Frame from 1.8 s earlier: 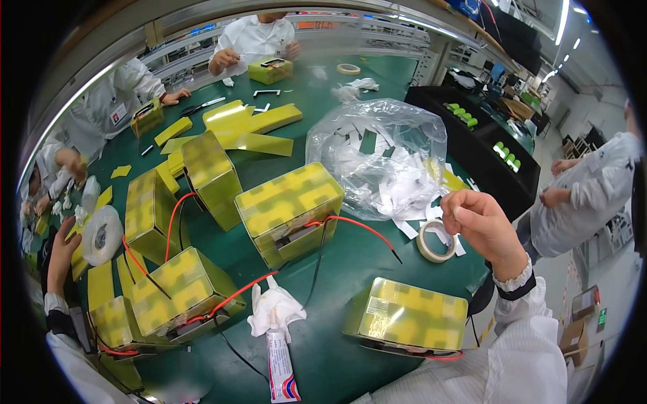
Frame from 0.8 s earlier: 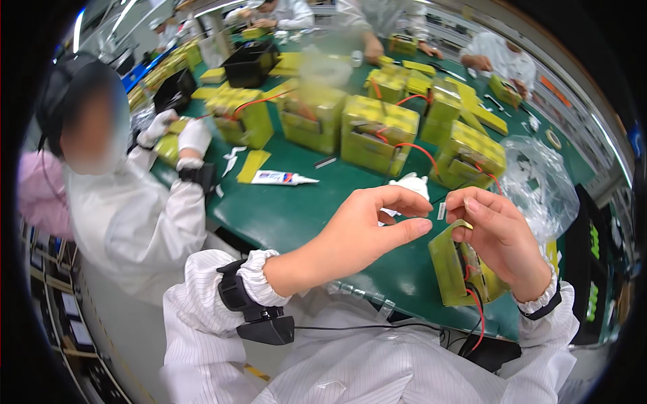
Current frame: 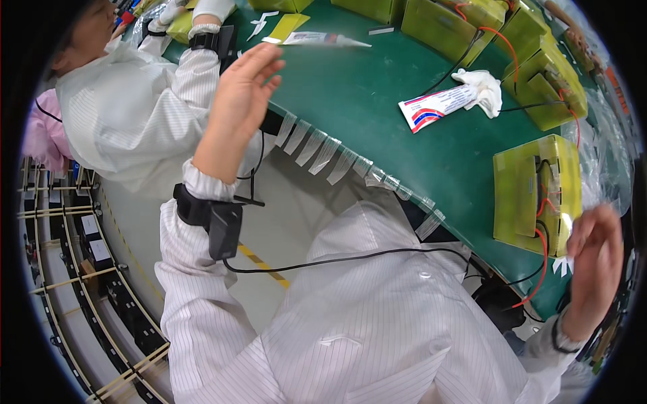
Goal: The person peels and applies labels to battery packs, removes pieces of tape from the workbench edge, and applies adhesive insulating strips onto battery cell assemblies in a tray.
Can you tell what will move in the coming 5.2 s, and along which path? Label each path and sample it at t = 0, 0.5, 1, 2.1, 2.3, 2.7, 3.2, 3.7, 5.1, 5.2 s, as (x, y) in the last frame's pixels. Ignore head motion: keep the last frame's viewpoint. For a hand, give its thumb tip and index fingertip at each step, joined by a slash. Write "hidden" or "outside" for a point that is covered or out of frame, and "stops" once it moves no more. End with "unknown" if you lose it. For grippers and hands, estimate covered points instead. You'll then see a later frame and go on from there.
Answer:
small white label: (271, 40) (240, 75) (229, 98) (224, 103) (223, 104) (222, 109) (310, 150) (332, 141) (342, 144) (344, 144)
left hand: (269, 48)/(276, 46) (237, 81)/(242, 82) (229, 104)/(233, 102) (224, 109)/(227, 107) (223, 109)/(227, 108) (223, 113)/(226, 113) (355, 191)/(315, 151) (367, 182)/(324, 143) (369, 195)/(336, 147) (367, 196)/(337, 146)
right hand: (601, 252)/(584, 208) (377, 230)/(373, 219) (387, 189)/(391, 176) (375, 191)/(379, 175) (376, 188)/(379, 176) (384, 189)/(382, 190) (390, 196)/(386, 200) (394, 195)/(391, 193) (384, 201)/(380, 201) (384, 201)/(380, 202)

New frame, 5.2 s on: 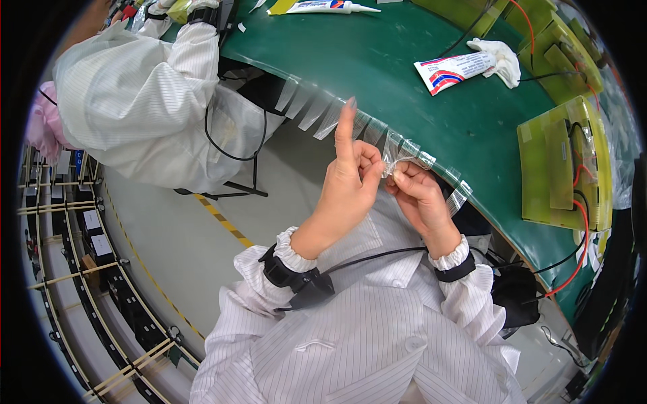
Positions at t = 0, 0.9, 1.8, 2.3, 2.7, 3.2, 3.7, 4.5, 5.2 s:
small white label: (353, 104) (352, 114) (345, 114) (348, 119) (360, 111) hidden hidden hidden (359, 174)
left hand: (381, 165)/(345, 106) (383, 172)/(345, 119) (372, 167)/(345, 118) (373, 165)/(350, 124) (370, 171)/(350, 119) (380, 157)/(399, 120) (384, 165)/(428, 169) (377, 158)/(406, 158) (369, 200)/(367, 173)
right hand: (401, 172)/(396, 174) (400, 178)/(396, 180) (402, 182)/(386, 179) (393, 168)/(382, 171) (398, 167)/(386, 167) (393, 168)/(381, 173) (396, 167)/(388, 174) (394, 195)/(399, 180) (410, 173)/(408, 170)

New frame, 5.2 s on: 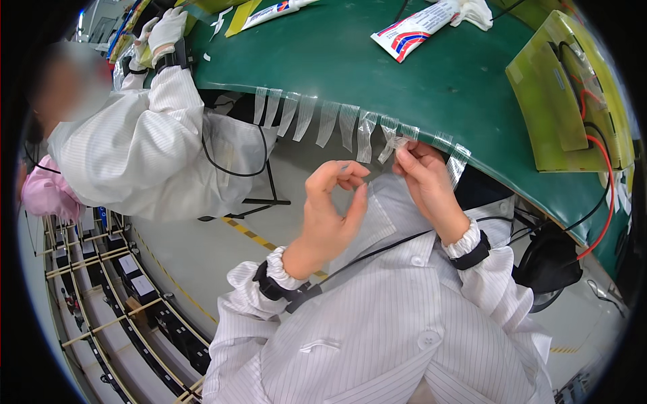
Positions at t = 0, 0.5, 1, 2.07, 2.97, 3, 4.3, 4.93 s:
small white label: (344, 167) (336, 142) (312, 163) (296, 162) hidden hidden hidden hidden
tangled clump of clear tape strips: (395, 141) (393, 141) (391, 141) (446, 204) hidden hidden hidden hidden
left hand: (363, 190)/(347, 164) (359, 167)/(337, 138) (341, 185)/(313, 159) (328, 180)/(291, 158) (247, 135)/(209, 113) (241, 138)/(202, 119) (253, 98)/(209, 87) (233, 97)/(192, 91)
right hand: (402, 151)/(401, 149) (406, 158)/(399, 143) (391, 149)/(378, 150) (454, 251)/(447, 258) (620, 141)/(617, 150) (616, 136)/(614, 146) (607, 124)/(618, 127) (623, 137)/(627, 137)

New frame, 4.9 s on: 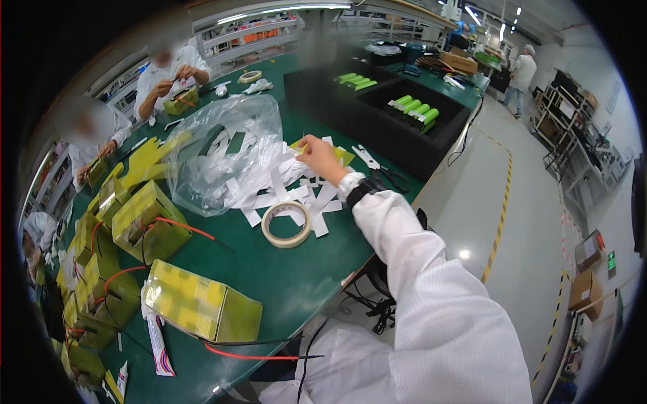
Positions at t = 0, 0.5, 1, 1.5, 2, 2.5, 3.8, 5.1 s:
right hand: (287, 157)/(289, 149) (308, 186)/(305, 186) (293, 157)/(290, 156) (305, 151)/(301, 147) (303, 153)/(301, 149) (289, 161)/(288, 158) (260, 279)/(230, 227) (185, 316)/(145, 249)

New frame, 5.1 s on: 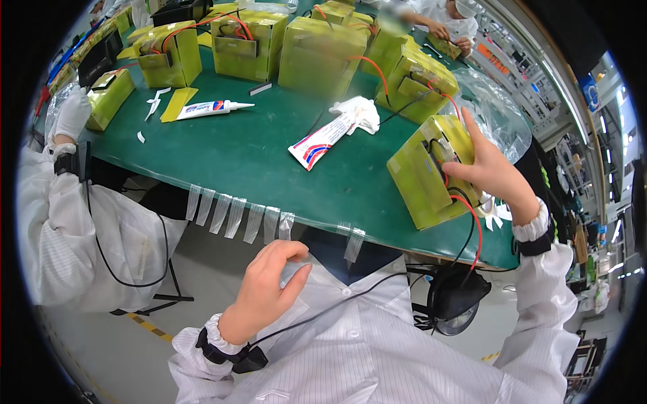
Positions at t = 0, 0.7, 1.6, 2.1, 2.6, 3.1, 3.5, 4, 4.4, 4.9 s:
yellow battery pack with red and black leads: (435, 172) (438, 172) (444, 185) (494, 139) (452, 31) (417, 33) (416, 35) (410, 33) stops
left hand: (306, 269)/(302, 253) (327, 292)/(323, 276) (283, 246)/(285, 233) (273, 231)/(276, 221) (172, 201)/(171, 199) (115, 129)/(113, 116) (228, 290)/(223, 278) (265, 275)/(262, 272) (316, 315)/(294, 322) (317, 305)/(290, 325)
right hand: (447, 165)/(464, 109) (474, 156)/(446, 167) (472, 186)/(449, 158) (523, 165)/(519, 112) (459, 41)/(465, 20) (417, 35)/(420, 17) (418, 35)/(421, 19) (446, 34)/(445, 29) (571, 133)/(563, 115) (603, 254)/(589, 264)

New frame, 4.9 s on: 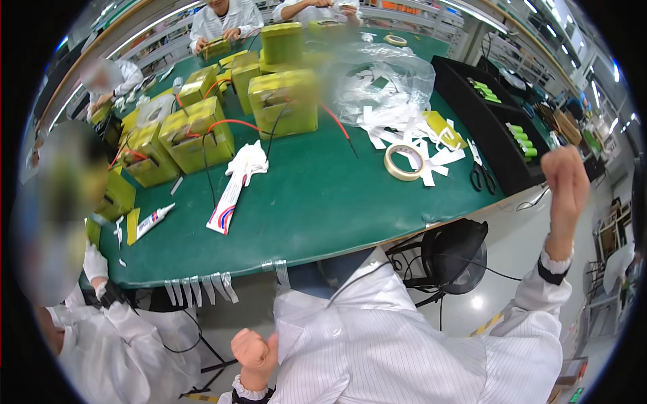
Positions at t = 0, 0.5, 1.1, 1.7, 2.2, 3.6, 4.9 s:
bunch of dark green insulating strips: (380, 84) (380, 84) (380, 84) (391, 86) (393, 65) (372, 104) (346, 185)
left hand: (273, 333)/(260, 354) (324, 303)/(313, 310) (348, 272)/(349, 260) (351, 281)/(353, 271) (355, 277)/(357, 267) (374, 188)/(353, 180) (325, 176)/(339, 166)
right hand: (567, 156)/(555, 175) (460, 102)/(461, 110) (391, 93)/(379, 85) (406, 91)/(400, 84) (405, 68)/(404, 61) (394, 117)/(392, 112) (339, 177)/(344, 169)

